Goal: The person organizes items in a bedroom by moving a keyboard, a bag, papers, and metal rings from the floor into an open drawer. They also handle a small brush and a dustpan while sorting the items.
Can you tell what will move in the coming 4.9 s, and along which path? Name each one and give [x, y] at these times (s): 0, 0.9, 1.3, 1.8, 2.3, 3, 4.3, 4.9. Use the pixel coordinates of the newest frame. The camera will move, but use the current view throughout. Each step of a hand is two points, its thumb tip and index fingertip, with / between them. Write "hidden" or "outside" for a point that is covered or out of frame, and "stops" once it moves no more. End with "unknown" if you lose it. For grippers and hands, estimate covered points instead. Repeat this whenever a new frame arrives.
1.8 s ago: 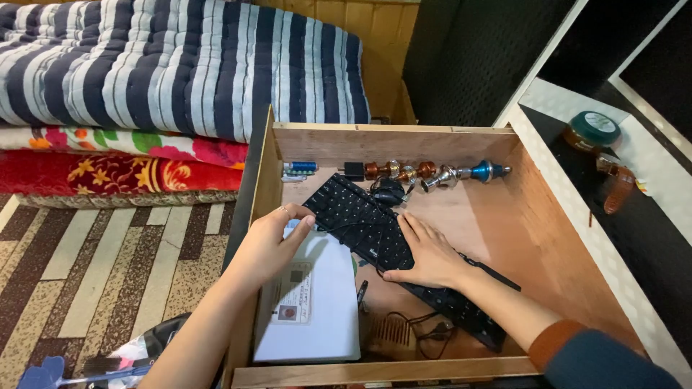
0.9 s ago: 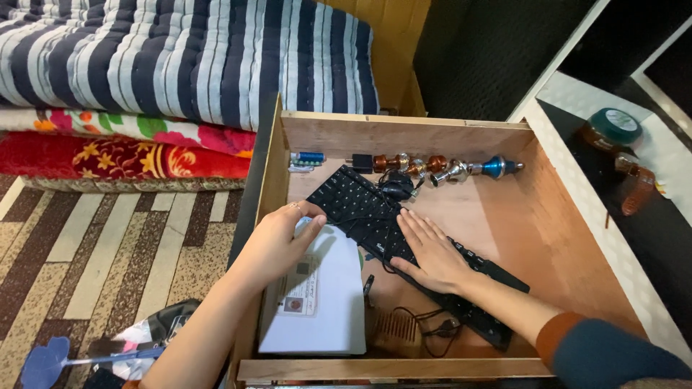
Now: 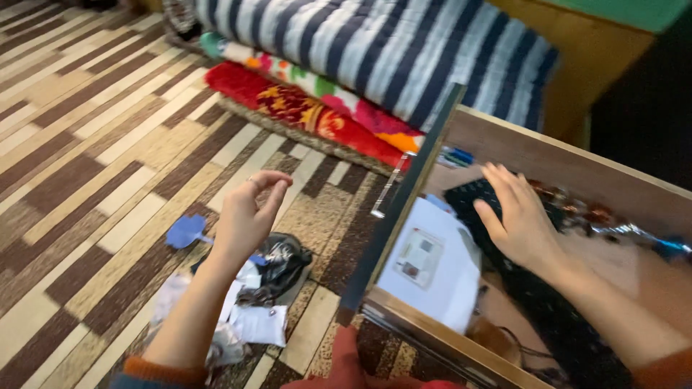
slim black keyboard: hidden [204, 262] [214, 267] [223, 270] [194, 265] [232, 46] outside [684, 350]
left hand: [283, 186]/[291, 181] [215, 269]/[213, 263] [224, 276]/[225, 261] [205, 268]/[212, 266] [180, 249]/[186, 250] outside [464, 223]/[463, 215] [466, 224]/[463, 218]
right hand: [478, 204]/[483, 169] [333, 186]/[334, 181] [366, 209]/[359, 196] [377, 219]/[368, 204] [336, 199]/[341, 194] [298, 139]/[294, 105] [651, 361]/outside [642, 361]/outside

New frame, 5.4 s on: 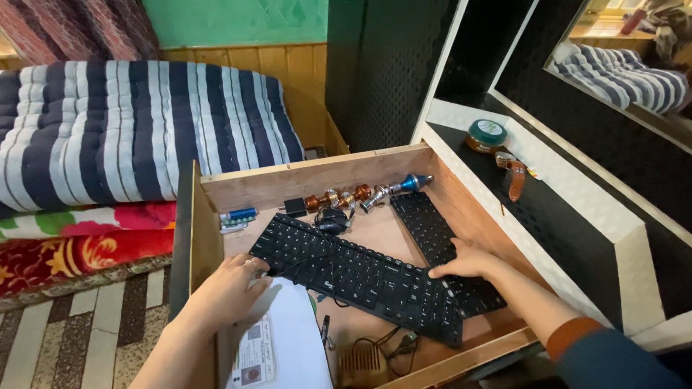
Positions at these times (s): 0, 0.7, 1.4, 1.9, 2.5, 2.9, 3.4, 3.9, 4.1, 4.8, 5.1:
large black wired keyboard: [355, 277] [355, 277] [354, 276] [348, 277] [334, 278] [336, 281] [332, 279] [353, 274] stops
right hand: [430, 275]/[453, 238] [437, 269]/[450, 240] [416, 343]/[403, 256] [407, 348]/[399, 259] [390, 351]/[390, 263] [406, 330]/[424, 263] [403, 369]/[389, 273] [432, 346]/[405, 258] [428, 348]/[405, 259] [423, 251]/[425, 231] [425, 249]/[428, 229]

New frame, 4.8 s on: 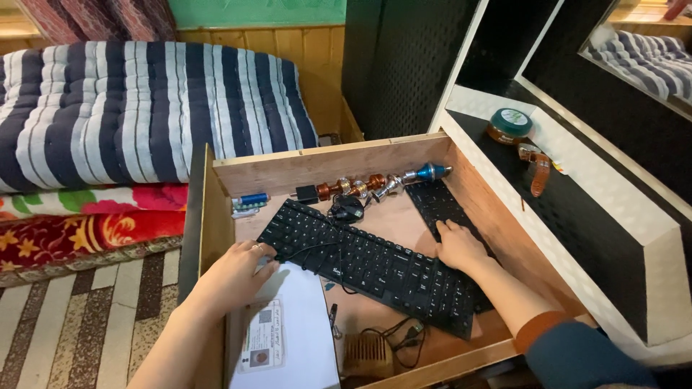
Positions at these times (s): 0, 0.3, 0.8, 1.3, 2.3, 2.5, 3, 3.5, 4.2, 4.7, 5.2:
large black wired keyboard: [365, 265] [365, 264] [362, 264] [363, 263] [362, 263] [363, 263] [367, 264] [372, 265] [393, 264] stops
slim black keyboard: [454, 238] [455, 237] [461, 240] [453, 234] [446, 224] [447, 222] [448, 224] [450, 227] [459, 223] [469, 231] hidden
left hand: [274, 263]/[274, 253] [272, 265]/[273, 255] [273, 264]/[272, 256] [276, 264]/[276, 255] [272, 261]/[272, 255] [274, 259]/[273, 254] [274, 261]/[274, 254] [278, 267]/[278, 259] [306, 271]/[301, 266] [317, 267]/[316, 260] outside
right hand: [435, 243]/[438, 222] [437, 241]/[442, 221] [483, 308]/[482, 245] [514, 300]/[468, 245] [427, 251]/[428, 215] [435, 245]/[431, 214] [441, 248]/[436, 216] [434, 237]/[440, 216] [456, 240]/[458, 216] [461, 240]/[465, 219] [367, 281]/[363, 261]

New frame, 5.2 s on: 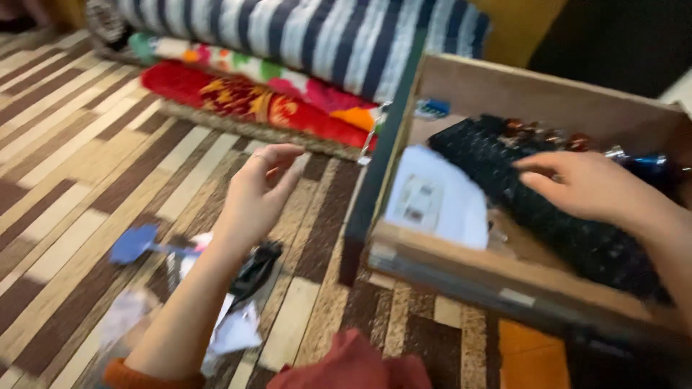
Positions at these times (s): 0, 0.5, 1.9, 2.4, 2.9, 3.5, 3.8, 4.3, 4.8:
blue hand-shaped fly swatter: [149, 246] [149, 246] [149, 246] [152, 244] [145, 282] [130, 328] stops
pink and black hairbrush: hidden hidden [179, 246] [178, 241] [195, 274] [175, 338] stops
left hand: [301, 166]/[304, 156] [119, 385]/[134, 364] [172, 363]/[161, 353] [197, 377]/[178, 370] [194, 381]/[176, 373] [192, 387]/[177, 378] outside/[181, 385] [195, 388]/[178, 385] [195, 386]/[178, 384]
right hand: [521, 178]/[518, 168] [310, 232]/[320, 219] [229, 271]/[230, 258] [223, 262]/[222, 244] [236, 285]/[231, 276] [216, 343]/[203, 329] [258, 286]/[262, 281] [269, 258]/[284, 262] [268, 277]/[276, 281]

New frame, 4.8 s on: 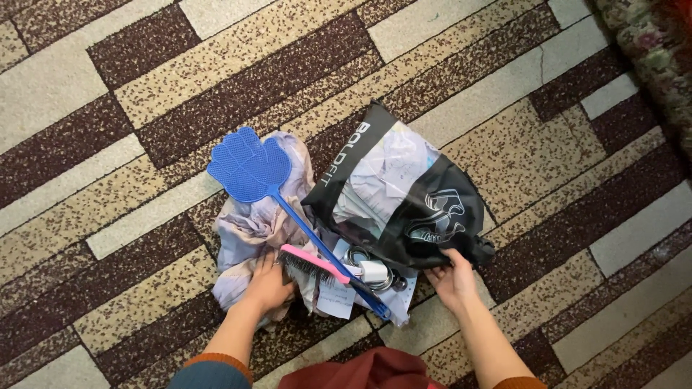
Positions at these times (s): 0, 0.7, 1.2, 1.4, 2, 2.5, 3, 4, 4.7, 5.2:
black drawstring bag of papers: [398, 194] [412, 195] [466, 263] [491, 326] hidden hidden hidden hidden hidden hidden
left hand: [295, 286]/[279, 260] [276, 283]/[270, 258] [262, 308]/[268, 285] outside/[269, 330] unknown
right hand: [440, 248]/[440, 249] [472, 238]/[470, 228] [586, 352]/[570, 316] outside unknown

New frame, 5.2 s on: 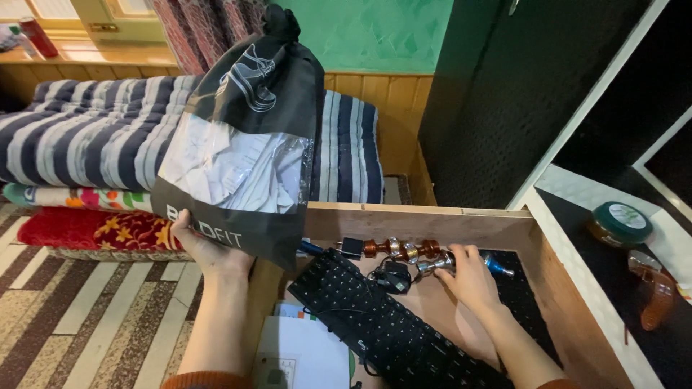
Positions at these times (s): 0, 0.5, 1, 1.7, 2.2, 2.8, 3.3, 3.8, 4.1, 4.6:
black drawstring bag of papers: [243, 157] [257, 158] [263, 157] [262, 158] [267, 163] [275, 163] [331, 182] [311, 178] [288, 176] [300, 175]
blue and chrome hookah stem: [487, 265] [489, 266] [480, 262] [434, 239] [420, 242] [421, 246] [430, 269] [420, 267] [434, 278] hidden
left hand: [183, 197]/[204, 187] [198, 196]/[215, 183] [204, 193]/[225, 184] [205, 191]/[223, 187] [212, 197]/[231, 195] [218, 195]/[237, 192] [250, 197]/[270, 192] [229, 191]/[253, 186] [215, 208]/[248, 194] [222, 210]/[254, 195]
right hand: [439, 272]/[450, 249] [444, 282]/[452, 245] [479, 279]/[494, 258] [433, 258]/[443, 225] [417, 257]/[433, 230] [420, 261]/[430, 230] [468, 223]/[465, 200] [437, 309]/[413, 254] [445, 295]/[434, 266] [361, 255]/[346, 248]

